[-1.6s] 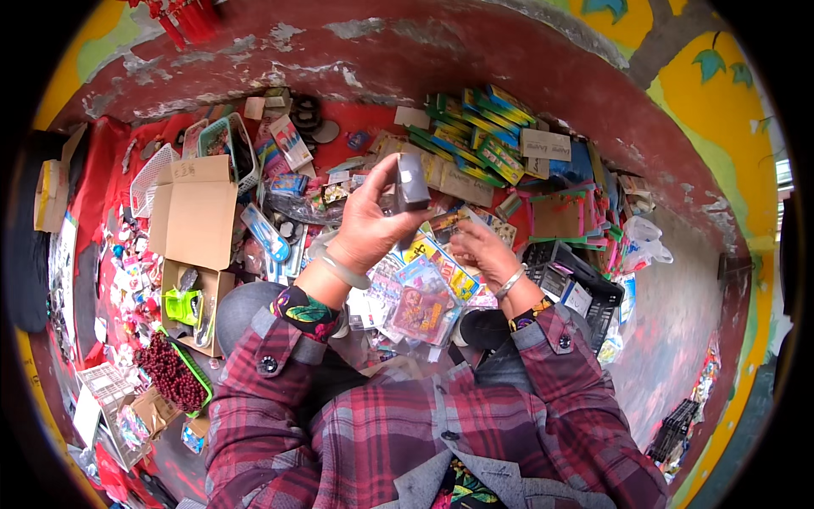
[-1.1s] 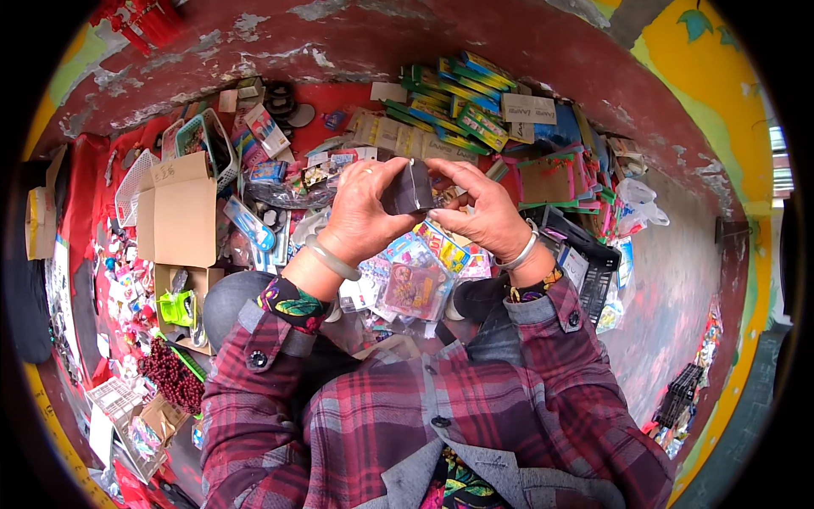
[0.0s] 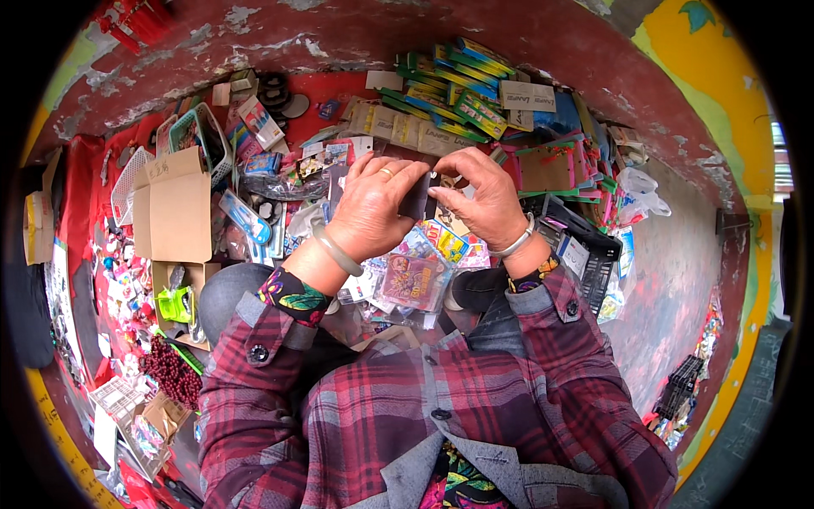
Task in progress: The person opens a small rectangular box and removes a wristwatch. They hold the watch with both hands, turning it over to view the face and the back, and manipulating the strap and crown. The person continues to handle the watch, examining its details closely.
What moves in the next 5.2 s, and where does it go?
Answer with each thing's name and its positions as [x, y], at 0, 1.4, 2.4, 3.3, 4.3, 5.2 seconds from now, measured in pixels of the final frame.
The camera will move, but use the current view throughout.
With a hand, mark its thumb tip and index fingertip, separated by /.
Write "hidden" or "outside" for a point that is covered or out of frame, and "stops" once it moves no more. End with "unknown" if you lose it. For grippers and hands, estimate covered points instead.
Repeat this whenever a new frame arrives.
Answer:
long dark cardboard watch box: [384, 193] [413, 223] [378, 209] [409, 197] [380, 192] [411, 206]
left hand: [409, 207]/[426, 168] [414, 248]/[427, 205] [411, 227]/[424, 192] [415, 218]/[419, 169] [405, 202]/[407, 162] [416, 219]/[421, 179]
right hand: [437, 192]/[442, 170] [443, 226]/[439, 214] [447, 216]/[438, 202] [447, 216]/[448, 211] [435, 210]/[437, 161] [435, 218]/[437, 196]

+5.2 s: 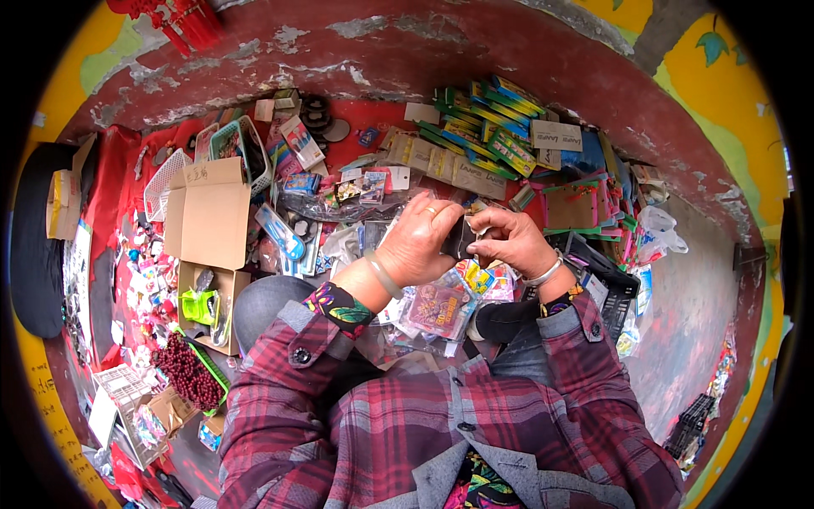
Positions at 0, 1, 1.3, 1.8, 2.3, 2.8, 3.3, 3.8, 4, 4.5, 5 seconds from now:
long dark cardboard watch box: [449, 237] [449, 210] [447, 219] [421, 216] [423, 220] [451, 224] [454, 209] [456, 213] [426, 209] [415, 223] [462, 163]
left hand: [452, 249]/[460, 213] [459, 232]/[445, 186] [444, 234]/[446, 197] [449, 239]/[461, 209] [451, 238]/[463, 210] [453, 242]/[456, 200] [461, 237]/[453, 187] [447, 226]/[453, 189] [450, 235]/[464, 202] [451, 240]/[468, 213] [399, 163]/[388, 154]
right hand: [470, 249]/[473, 229] [471, 231]/[475, 206] [463, 243]/[467, 204] [462, 246]/[463, 233] [461, 244]/[466, 233] [468, 245]/[471, 235] [475, 237]/[491, 235] [482, 224]/[481, 213] [473, 224]/[475, 221] [452, 228]/[452, 224] [516, 191]/[499, 173]

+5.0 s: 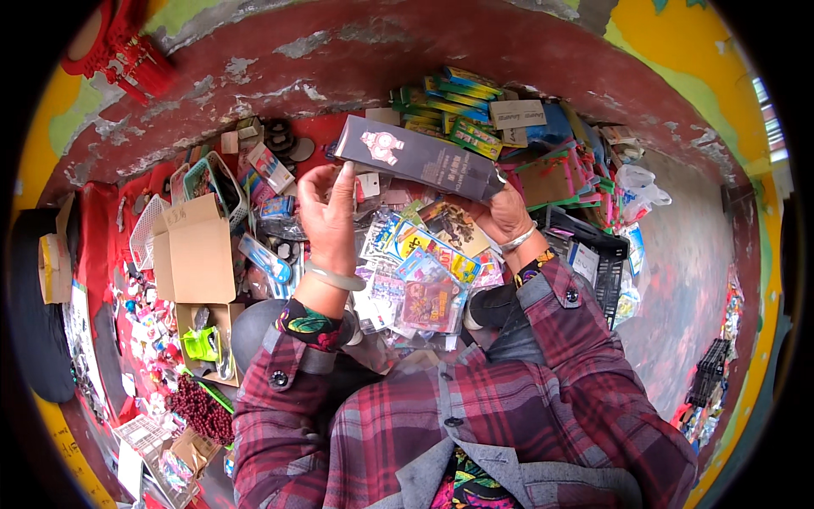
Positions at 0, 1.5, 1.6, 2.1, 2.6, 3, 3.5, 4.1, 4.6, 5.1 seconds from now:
long dark cardboard watch box: [417, 159] [336, 161] [337, 160] [293, 154] [334, 163] [364, 153] [369, 155] [347, 149] [345, 154] [346, 157]
white cardboard insert: hidden [442, 168] [445, 167] [455, 155] [398, 210] stops
left hand: [353, 172]/[344, 165] [293, 169]/[304, 161] [292, 171]/[304, 163] [258, 174]/[266, 161] [292, 164]/[305, 148] [323, 160]/[319, 138] [362, 166]/[343, 135] [311, 155]/[300, 131] [312, 160]/[297, 132] [391, 171]/[391, 140]
right hand: [476, 176]/[458, 161] [477, 172]/[466, 171] [479, 173]/[466, 168] [503, 167]/[496, 163] [451, 190]/[445, 170] [448, 182]/[435, 172] [437, 172]/[415, 170] [429, 189]/[417, 171] [434, 190]/[412, 170] [426, 192]/[409, 180]

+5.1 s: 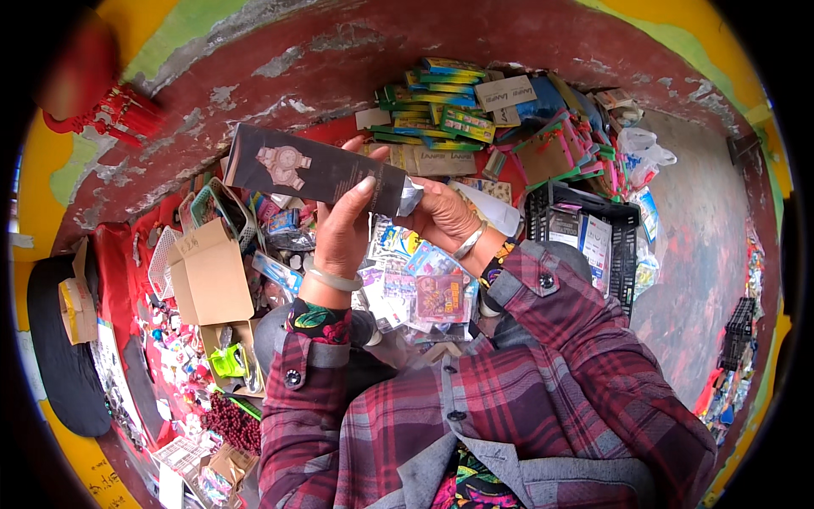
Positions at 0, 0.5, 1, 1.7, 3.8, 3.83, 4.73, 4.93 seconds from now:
long dark cardboard watch box: [318, 171] [300, 182] [288, 186] [259, 190] [296, 192] [296, 191] [270, 176] [293, 165]
black wristwatch: hidden [391, 193] [402, 180] [424, 170] [414, 197] stops
left hand: [360, 177]/[360, 146] [277, 177]/[306, 161] [264, 181]/[293, 163] [239, 188]/[273, 163] [269, 190]/[296, 169] [271, 190]/[299, 168] [267, 184]/[299, 170] [361, 188]/[365, 171]
right hand: [406, 190]/[389, 181] [406, 194]/[391, 184] [420, 184]/[406, 167] [427, 185]/[430, 144] [428, 173]/[406, 183] [428, 173]/[405, 183] [431, 184]/[407, 176] [431, 195]/[408, 173]

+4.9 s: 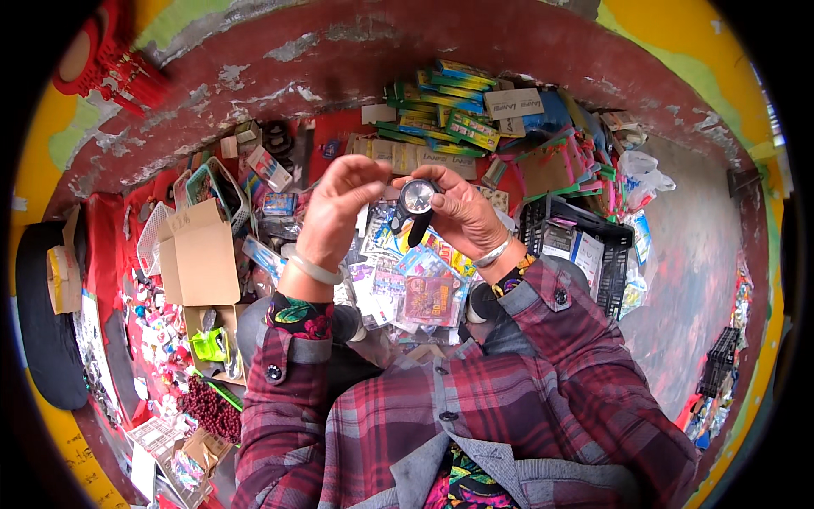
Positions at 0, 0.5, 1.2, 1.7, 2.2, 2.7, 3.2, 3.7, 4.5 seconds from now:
black wristwatch: [417, 197] [405, 211] [406, 179] [396, 191] [418, 199] [427, 204] [425, 201] [426, 203] [423, 196]
left hand: [367, 181]/[372, 165] [370, 217]/[380, 206] [379, 183]/[410, 183] [373, 177]/[404, 181] [392, 194]/[418, 187] [404, 203]/[425, 190] [399, 200]/[420, 186] [401, 200]/[424, 189] [398, 197]/[423, 182]
right hand: [438, 196]/[417, 171] [425, 229]/[406, 197] [422, 192]/[409, 200] [430, 188]/[431, 178] [437, 190]/[440, 188] [444, 188]/[450, 201] [449, 182]/[446, 186] [444, 188]/[449, 194] [443, 185]/[445, 186]

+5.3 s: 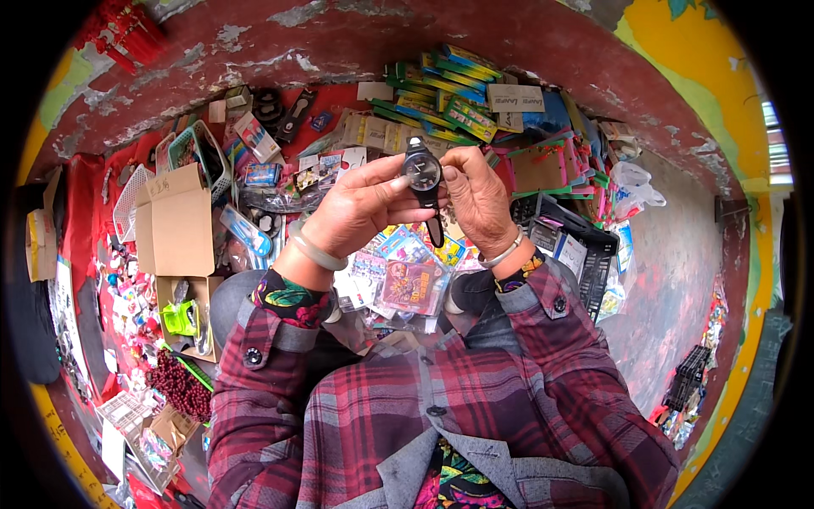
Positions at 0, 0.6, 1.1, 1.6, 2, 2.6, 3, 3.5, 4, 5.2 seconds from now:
left hand: [404, 177]/[427, 160] [409, 186]/[431, 169] [408, 183]/[430, 165] [406, 181]/[427, 164] [408, 194]/[428, 168] [409, 187]/[428, 164] unknown
right hand: [447, 168]/[447, 168] [446, 168]/[448, 187] [446, 171]/[449, 174] [444, 168]/[447, 174] [446, 170]/[448, 176] [444, 169]/[447, 172] [445, 169]/[446, 185] [445, 171]/[449, 173] [443, 169]/[447, 188] [443, 171]/[447, 173]

